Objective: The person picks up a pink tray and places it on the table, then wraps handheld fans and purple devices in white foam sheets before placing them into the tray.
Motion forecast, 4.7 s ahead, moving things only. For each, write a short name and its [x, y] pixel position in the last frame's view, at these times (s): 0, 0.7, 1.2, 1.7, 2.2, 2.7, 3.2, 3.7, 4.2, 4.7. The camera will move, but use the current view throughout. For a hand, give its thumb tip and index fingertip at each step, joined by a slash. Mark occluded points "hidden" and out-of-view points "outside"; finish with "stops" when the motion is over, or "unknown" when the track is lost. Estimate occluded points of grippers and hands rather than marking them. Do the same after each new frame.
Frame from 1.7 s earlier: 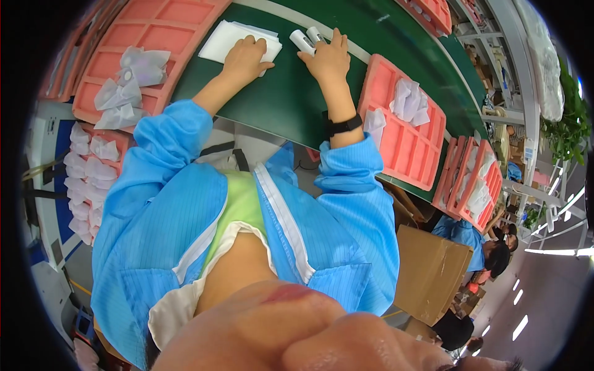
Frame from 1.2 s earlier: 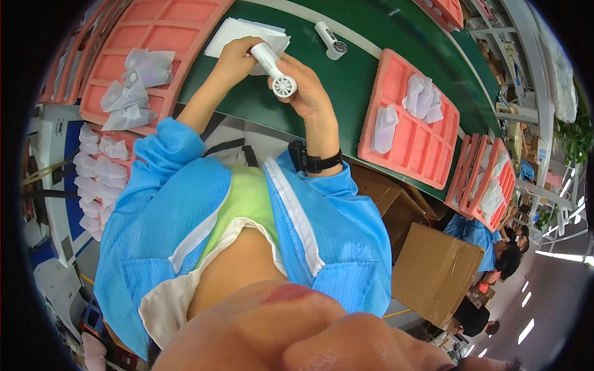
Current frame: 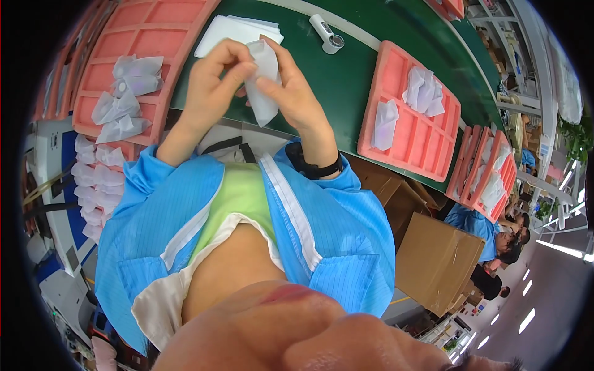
white handheld fan: [327, 34] [323, 34] [271, 58] [297, 63] [269, 68] [250, 78] hidden hidden hidden hidden
white foam sleeve: [263, 83] [411, 33] stops
white foam sleeve: hidden hidden [260, 35] [274, 48] [274, 71] [247, 79] outside [387, 10] stops
left hand: [255, 70]/[249, 58] [262, 50]/[255, 44] [258, 42]/[256, 39] [274, 82]/[280, 73] [273, 87]/[271, 59] [241, 53]/[237, 42] [194, 86]/[194, 78] [226, 93]/[227, 84] [227, 103]/[229, 94] [226, 92]/[228, 85]
right hand: [264, 71]/[258, 45] [334, 22]/[350, 23] [283, 46]/[271, 40] [296, 51]/[305, 49] [311, 47]/[280, 39] [248, 64]/[251, 45] outside outside outside outside

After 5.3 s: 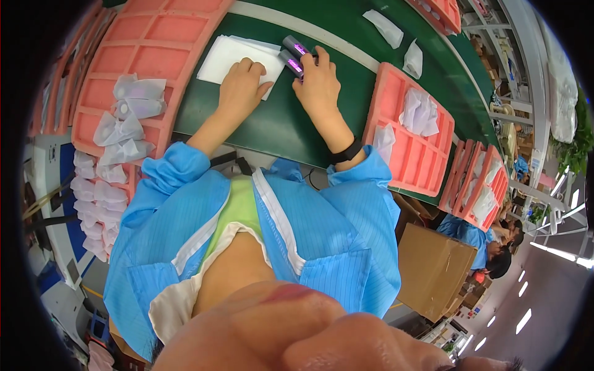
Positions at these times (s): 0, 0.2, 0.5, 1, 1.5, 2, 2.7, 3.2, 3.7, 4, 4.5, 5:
gray and purple handheld fan: [294, 65] [302, 67] [289, 94] [311, 99] [259, 97] [236, 120] [141, 61] hidden hidden hidden hidden hidden
gray and purple handheld fan: [299, 48] [310, 55] [310, 55] [310, 55] [310, 55] [310, 55] [310, 55] [314, 60] [298, 88] [288, 97] [287, 108] [259, 97]
white foam sleeve: hidden hidden [266, 74] [282, 76] [266, 103] [230, 123] [138, 62] [150, 62] stops
white foam sleeve: hidden hidden hidden hidden hidden hidden hidden hidden hidden [261, 71] [275, 88] [267, 110]
left hand: [265, 79]/[262, 73] [266, 76]/[262, 71] [264, 77]/[262, 73] [279, 120]/[284, 108] [271, 112]/[263, 80] [222, 106]/[206, 90] [196, 121]/[188, 114] [268, 78]/[266, 69] [262, 70]/[257, 68] [249, 72]/[247, 68] [269, 100]/[280, 82] [259, 99]/[253, 78]
right hand: [298, 78]/[305, 56] [305, 78]/[315, 60] [293, 94]/[290, 79] [300, 86]/[310, 88] [303, 84]/[278, 70] [234, 120]/[231, 89] [156, 67]/[164, 49] [313, 70]/[327, 61] [302, 78]/[291, 73] [282, 86]/[279, 70] [289, 85]/[293, 91] [307, 84]/[258, 66]

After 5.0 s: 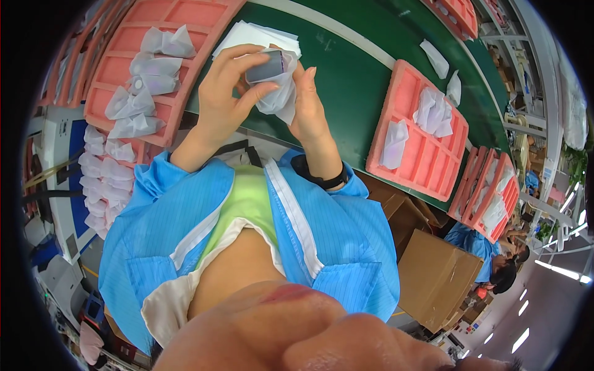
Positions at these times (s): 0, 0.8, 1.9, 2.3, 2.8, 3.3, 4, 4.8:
gray and purple handheld fan: [268, 70] [219, 10] hidden hidden hidden hidden hidden hidden
lilac handheld fan: hidden hidden outside outside outside outside [336, 75] [332, 79]
gray and purple handheld fan: hidden hidden outside outside outside outside [344, 62] [343, 63]
white foam sleeve: [277, 88] [224, 9] [169, 30] stops
left hand: [270, 81]/[265, 58] [241, 82]/[240, 73] [236, 93]/[237, 86] [236, 99]/[237, 90] [236, 101]/[235, 91] [234, 93]/[235, 86] [244, 85]/[244, 79] [282, 62]/[275, 56]
right hand: [319, 68]/[272, 51] [221, 17]/outside outside outside outside outside [343, 85]/[355, 65] [346, 79]/[338, 69]

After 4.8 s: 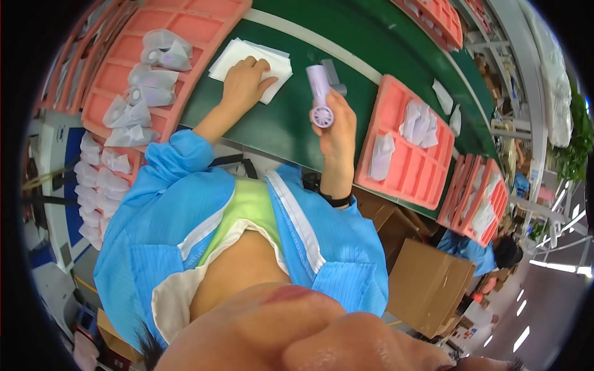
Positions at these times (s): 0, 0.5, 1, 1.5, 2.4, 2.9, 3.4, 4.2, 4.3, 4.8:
lilac handheld fan: [319, 95] [290, 95] [303, 97] [261, 93] [256, 81] hidden hidden hidden hidden hidden
gray and purple handheld fan: [333, 78] [333, 78] [333, 78] [333, 78] [333, 78] [333, 78] [333, 78] [310, 84] [305, 86] [298, 95]
white foam sleeve: hidden [265, 79] [281, 79] [266, 102] [260, 82] [409, 142] [386, 148] [390, 154] stops
left hand: [272, 78]/[266, 73] [265, 81]/[264, 76] [272, 114]/[274, 105] [273, 115]/[270, 84] [238, 96]/[237, 90] [268, 86]/[266, 77] [268, 83]/[261, 80] [268, 82]/[262, 79] [268, 82]/[262, 80] [261, 79]/[259, 76]
right hand: [332, 95]/[325, 85] [300, 93]/[290, 83] [292, 87]/[304, 83] [304, 83]/[279, 72] [249, 79]/[262, 54] [397, 144]/[418, 137] [387, 145]/[404, 138] [306, 90]/[326, 90] [302, 93]/[321, 92] [298, 87]/[295, 88]

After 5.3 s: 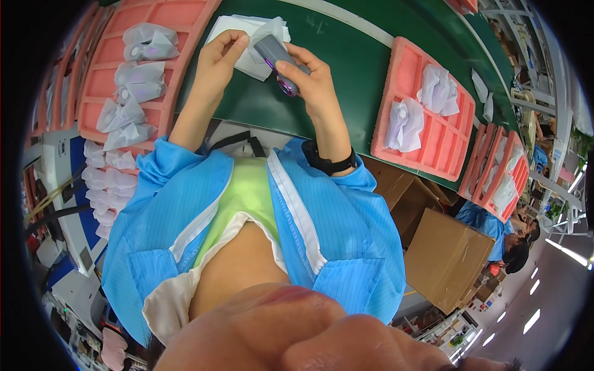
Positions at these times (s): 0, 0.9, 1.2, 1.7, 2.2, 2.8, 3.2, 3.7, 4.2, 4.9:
gray and purple handheld fan: [279, 63] [285, 75] [265, 105] hidden hidden hidden hidden hidden hidden hidden
white handheld fan: hidden hidden hidden hidden outside outside outside [332, 23] [326, 43] [293, 73]
gray and purple handheld fan: hidden hidden hidden hidden hidden outside outside [339, 16] [336, 32] [346, 46]
white foam sleeve: [261, 47] [281, 95] [269, 104] outside [163, 16] stops
left hand: [248, 42]/[249, 40] [281, 85]/[281, 58] [244, 72]/[242, 70] [236, 79]/[233, 74] [232, 85]/[230, 80] [230, 96]/[230, 86] [225, 90]/[225, 82] [225, 81]/[224, 76] [270, 53]/[265, 46] [259, 61]/[259, 56]
right hand: [279, 62]/[281, 46] [311, 65]/[294, 44] [253, 96]/[253, 63] [162, 4]/outside outside outside outside [334, 35]/[356, 20] [333, 60]/[341, 44] [292, 75]/[287, 58]

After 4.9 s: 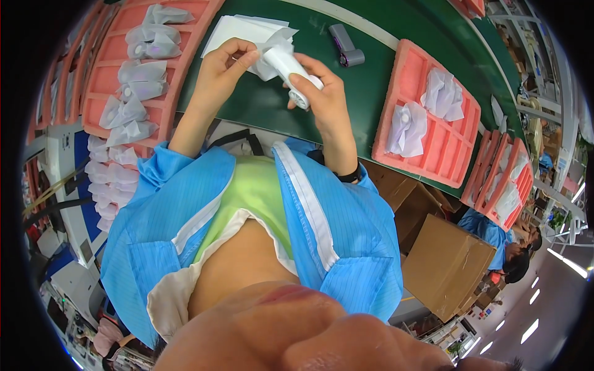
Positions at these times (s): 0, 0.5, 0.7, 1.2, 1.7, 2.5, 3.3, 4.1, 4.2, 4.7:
white handheld fan: [291, 74] [292, 75] [307, 77] [279, 77] hidden hidden hidden hidden hidden hidden
gray and purple handheld fan: [346, 45] [346, 45] [346, 45] [346, 45] [346, 45] [318, 47] [287, 73] [252, 89] [246, 96] hidden
white foam sleeve: [270, 51] [296, 55] [301, 58] [289, 89] [334, 17] [410, 11] stops
white foam sleeve: hidden hidden hidden hidden hidden hidden [247, 42] [260, 90] [259, 94] outside
left hand: [258, 61]/[258, 56] [279, 95]/[278, 89] [280, 98]/[286, 87] [273, 85]/[271, 59] [272, 42]/[265, 32] [261, 46]/[259, 43] [263, 74]/[258, 69] [249, 81]/[242, 63] [236, 79]/[231, 69] [232, 81]/[230, 76]
right hand: [291, 76]/[287, 58] [287, 72]/[299, 59] [295, 67]/[305, 58] [311, 61]/[278, 51] [354, 3]/[356, 2] [310, 60]/[326, 50] [272, 76]/[289, 60] [266, 68]/[252, 45] [247, 85]/[244, 50] outside

